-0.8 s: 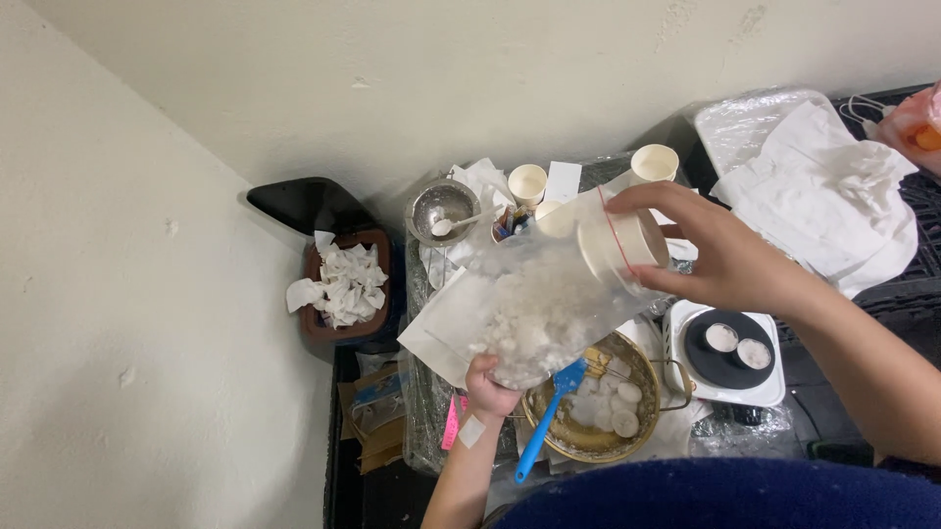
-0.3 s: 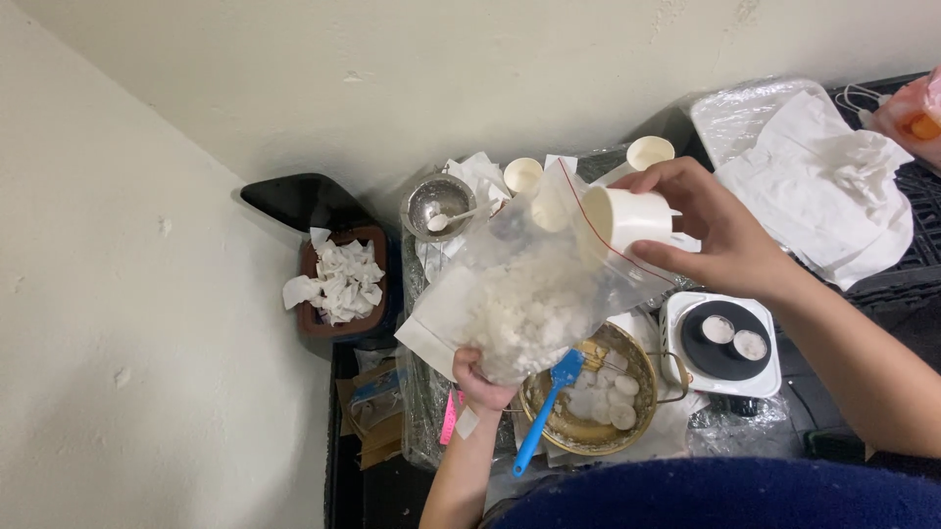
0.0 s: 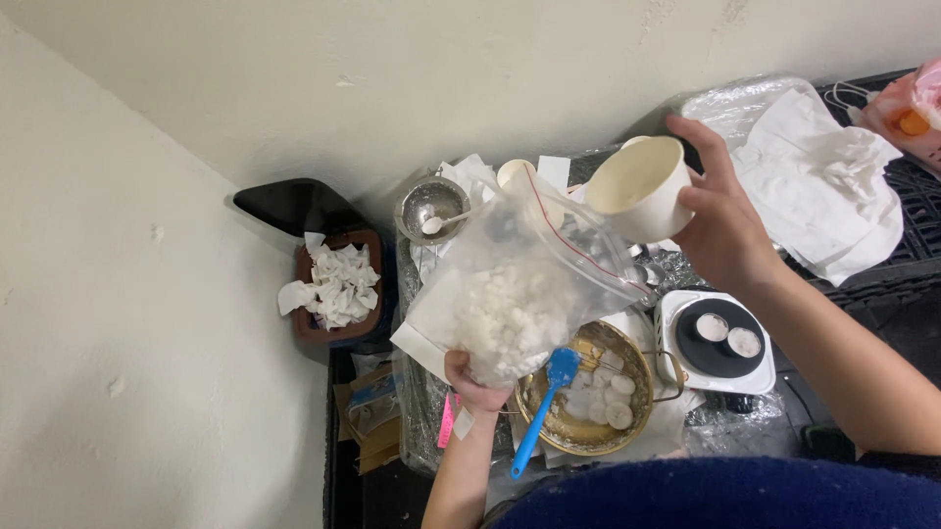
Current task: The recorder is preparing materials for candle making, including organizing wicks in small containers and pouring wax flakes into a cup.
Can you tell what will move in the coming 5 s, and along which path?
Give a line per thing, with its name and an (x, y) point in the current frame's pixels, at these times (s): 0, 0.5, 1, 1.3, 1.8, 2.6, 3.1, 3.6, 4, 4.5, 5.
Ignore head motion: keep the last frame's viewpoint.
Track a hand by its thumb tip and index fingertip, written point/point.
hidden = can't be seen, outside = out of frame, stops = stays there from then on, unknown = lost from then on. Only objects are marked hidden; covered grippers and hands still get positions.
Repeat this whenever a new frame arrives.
white paper cup: (641, 191) (677, 208) (691, 222) stops
clear zip bag of wax flakes: (522, 282) (509, 290) (513, 289) (526, 274) (558, 250) (790, 138) (840, 141) (812, 129) (795, 98) (861, 134) (883, 162)
left hand: (461, 354)/(486, 305) (447, 362)/(464, 314) (453, 360)/(470, 313) (469, 356)/(487, 317) (494, 324)/(516, 306) (464, 337)/(474, 321) (486, 345)/(495, 335) (474, 349)/(484, 341) (470, 355)/(481, 347) (632, 322)/(627, 270) (690, 329)/(670, 255)
right hand: (680, 202)/(674, 127) (674, 222)/(701, 200) (632, 238)/(617, 220) (604, 263)/(593, 230) (635, 237)/(624, 202) (869, 120)/(880, 100) (918, 124)/outside (914, 100)/outside (918, 58)/outside (924, 102)/outside (919, 176)/outside

